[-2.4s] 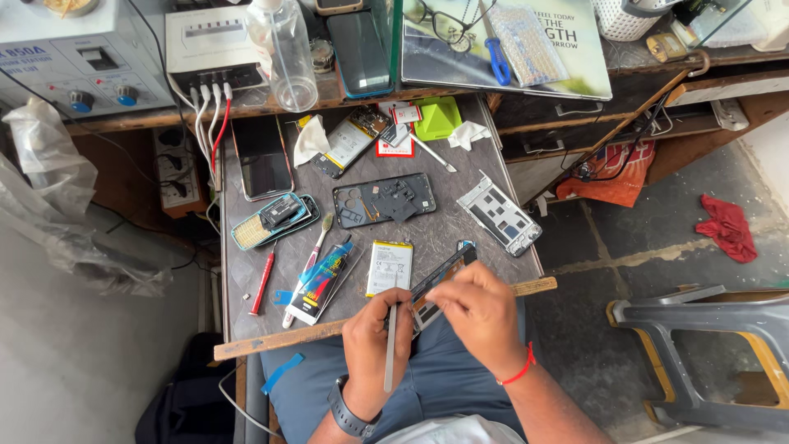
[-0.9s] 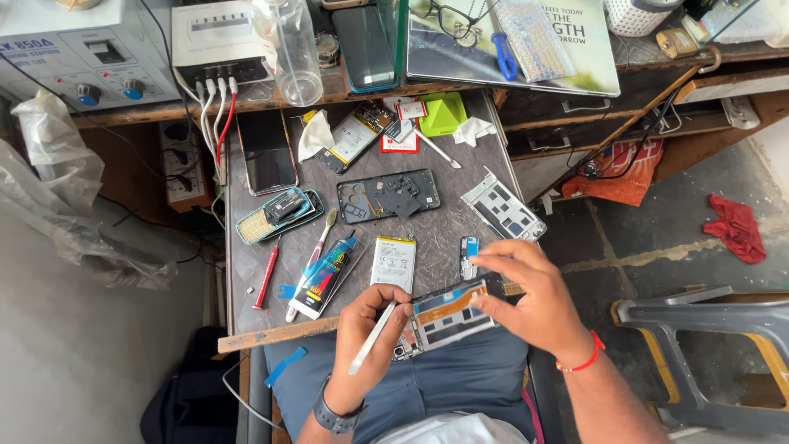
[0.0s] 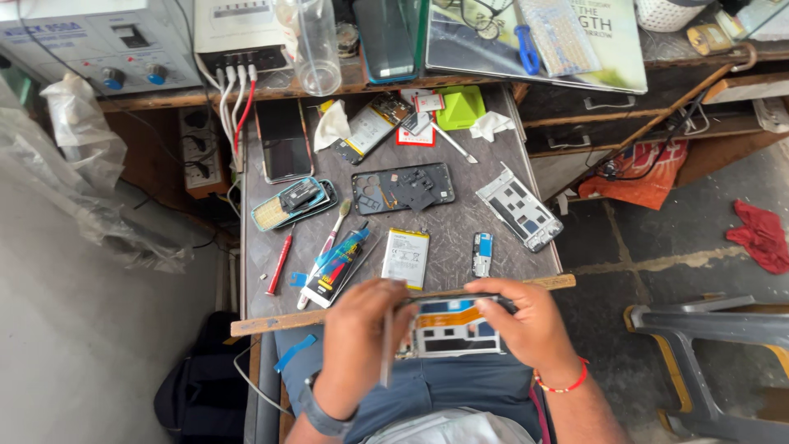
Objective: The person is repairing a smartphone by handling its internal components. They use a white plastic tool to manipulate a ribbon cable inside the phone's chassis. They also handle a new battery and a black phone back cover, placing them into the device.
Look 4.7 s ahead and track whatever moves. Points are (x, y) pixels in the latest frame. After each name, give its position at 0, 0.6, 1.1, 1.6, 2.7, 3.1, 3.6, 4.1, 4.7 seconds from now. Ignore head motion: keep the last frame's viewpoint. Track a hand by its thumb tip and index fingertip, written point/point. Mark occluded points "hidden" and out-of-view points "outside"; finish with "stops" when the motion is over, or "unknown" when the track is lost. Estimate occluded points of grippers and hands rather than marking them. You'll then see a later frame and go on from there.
open phone chassis with orange ribbon cable: (451, 324) (446, 331) (444, 333) (443, 328) (434, 327) (440, 322) (441, 326) (461, 343) (425, 321)
flat silvery-white pry tool: (387, 348) (361, 340) (359, 344) (361, 334) (352, 338) (380, 367) (390, 384) (419, 386) (389, 390)
left hand: (410, 308)/(403, 295) (402, 310)/(397, 295) (394, 301)/(392, 293) (392, 303)/(388, 282) (389, 316)/(394, 290) (417, 347)/(420, 323) (425, 360)/(418, 333) (444, 375)/(441, 346) (414, 353)/(407, 324)
right hand: (480, 305)/(468, 290) (487, 314)/(479, 299) (484, 317)/(479, 302) (484, 314)/(478, 298) (463, 313)/(445, 311) (477, 311)/(456, 300) (469, 324)/(481, 335) (489, 320)/(473, 314) (474, 337)/(479, 347)

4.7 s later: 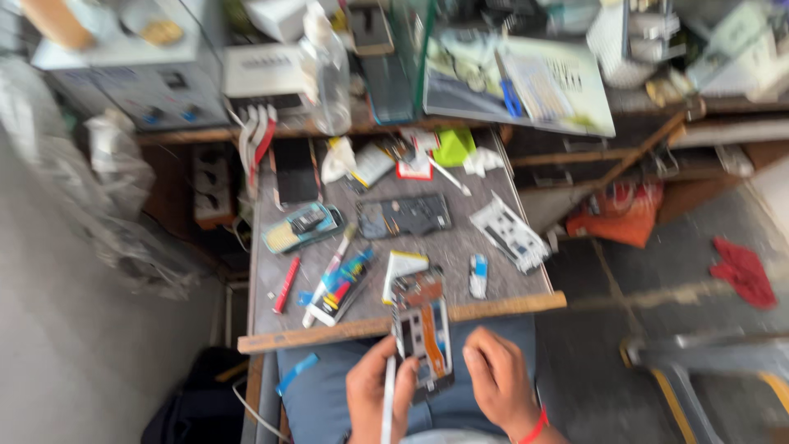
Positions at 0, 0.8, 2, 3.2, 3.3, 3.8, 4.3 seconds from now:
flat silvery-white pry tool: (388, 397) (386, 396) (383, 399) (391, 403) (390, 402) (388, 402) (402, 406)
right hand: (468, 345)/(473, 356) (445, 334)/(450, 337) (449, 328)/(445, 344) (455, 334)/(448, 347) (453, 331)/(448, 348) (457, 312)/(442, 310) (461, 312)/(456, 321)

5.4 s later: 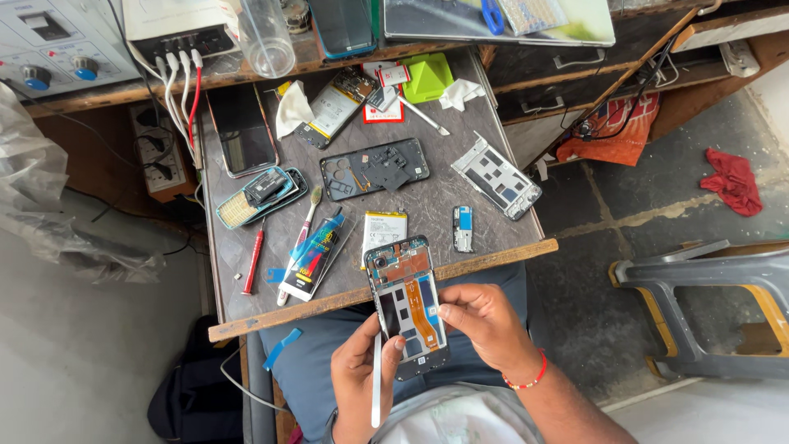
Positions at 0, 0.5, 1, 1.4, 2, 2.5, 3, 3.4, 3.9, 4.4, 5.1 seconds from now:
open phone chassis with orange ribbon cable: (408, 307) (413, 306) (415, 313) (413, 314) (414, 312) (423, 313) (432, 340) (445, 369) stops
flat silvery-white pry tool: (377, 377) (385, 378) (383, 384) (382, 385) (385, 387) (392, 386) (310, 377) (383, 406) (384, 411) (380, 408) (387, 370)
left hand: (403, 340)/(392, 311) (408, 343)/(400, 312) (408, 345)/(396, 314) (407, 344)/(395, 315) (406, 347)/(393, 319) (414, 347)/(405, 319) (311, 357)/(324, 317) (418, 367)/(415, 358) (418, 364)/(416, 353) (414, 359)/(409, 351) (410, 362)/(412, 336)
right hand: (442, 309)/(429, 308) (446, 301)/(443, 314) (447, 307)/(450, 324) (447, 309)/(439, 318) (447, 311)/(444, 322) (455, 307)/(458, 327) (453, 324)/(464, 334) (451, 343)/(471, 349) (452, 343)/(473, 350) (448, 344)/(473, 350) (446, 347)/(460, 353)

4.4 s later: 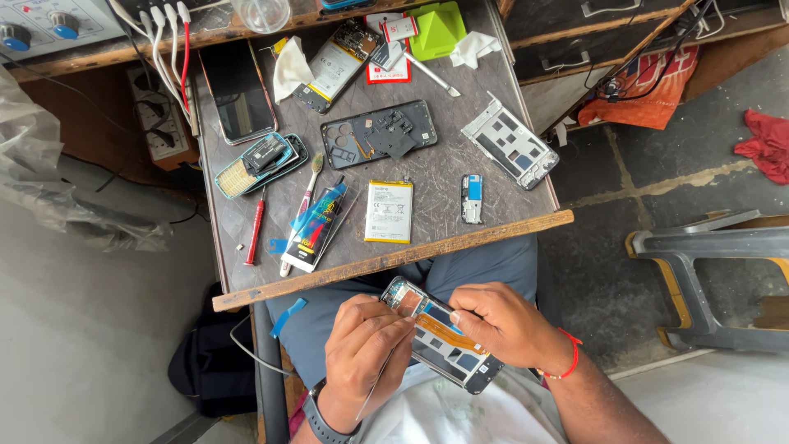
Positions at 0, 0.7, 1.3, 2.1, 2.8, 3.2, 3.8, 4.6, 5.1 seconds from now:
open phone chassis with orange ribbon cable: (443, 335) (444, 341) (446, 350) (440, 353) (440, 351) (432, 350) (423, 354) (429, 357) (449, 329)
flat silvery-white pry tool: (378, 375) (387, 338) (406, 317) (385, 323) (387, 323) (333, 320) (353, 330) (363, 329) hidden
left hand: (414, 328)/(409, 321) (410, 331)/(413, 306) (408, 328)/(417, 301) (399, 335)/(407, 308) (413, 316)/(401, 312) (369, 310)/(360, 282) (378, 312)/(385, 300) (387, 314)/(392, 300) (254, 245)/(265, 221)
right hand: (451, 314)/(477, 321) (449, 317)/(464, 323) (456, 336)/(465, 334) (451, 333)/(458, 333) (449, 332)/(459, 334) (451, 329)/(461, 332) (426, 323)/(407, 326) (431, 316)/(417, 326) (462, 282)/(444, 286)

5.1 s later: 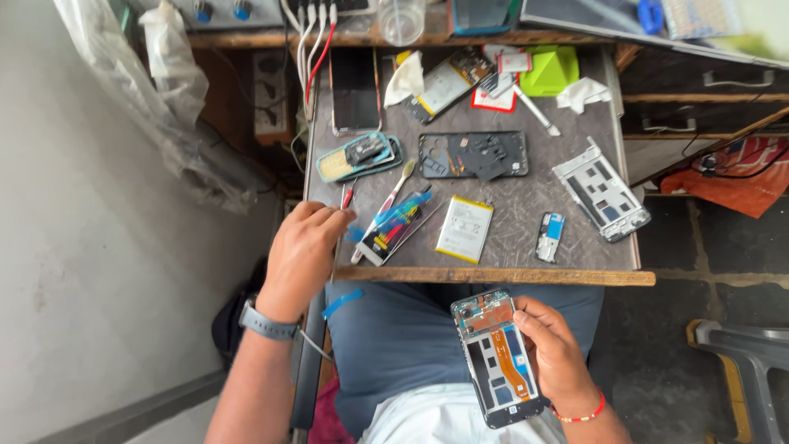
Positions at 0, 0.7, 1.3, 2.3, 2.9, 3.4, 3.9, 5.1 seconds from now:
open phone chassis with orange ribbon cable: (497, 359) (507, 351) (516, 341) (512, 328) (487, 347) (487, 350) (489, 352) (561, 296)
crumpled blue plastic film: (399, 210) (411, 214) (312, 280) hidden hidden hidden hidden hidden
left hand: (336, 236)/(352, 216) (393, 234)/(394, 205) (309, 293)/(300, 276) (480, 343)/(480, 317) (463, 311)/(470, 311) (464, 314)/(465, 319) (467, 315)/(467, 320) (514, 289)/(519, 281)
right hand: (519, 315)/(499, 316) (531, 308)/(510, 308) (544, 300)/(523, 301) (558, 308)/(532, 290) (510, 325)/(498, 308) (505, 327)/(494, 315) (508, 326)/(497, 316) (592, 291)/(581, 276)

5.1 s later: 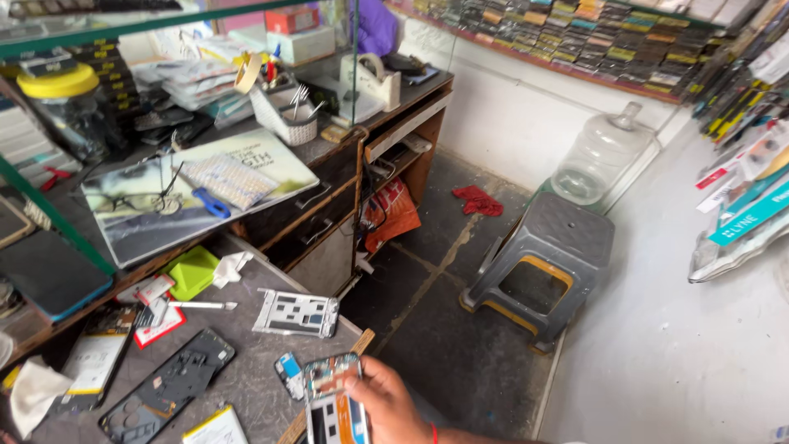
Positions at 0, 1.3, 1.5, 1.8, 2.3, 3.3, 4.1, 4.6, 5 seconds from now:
open phone chassis with orange ribbon cable: (335, 407) (330, 441) outside outside outside outside outside outside outside
bubble wrap packet: (231, 181) (231, 181) (231, 181) (231, 181) (231, 181) (231, 181) (231, 181) (237, 176) (271, 218)
left hand: (324, 427)/(323, 416) outside outside outside outside outside outside outside outside
right hand: (347, 382)/(336, 377) (341, 395)/(323, 392) (339, 400)/(318, 399) (332, 425)/(308, 419) outside/(306, 441) (348, 402)/(328, 396) (286, 258)/(285, 234) (254, 192)/(267, 166) (290, 223)/(277, 208)

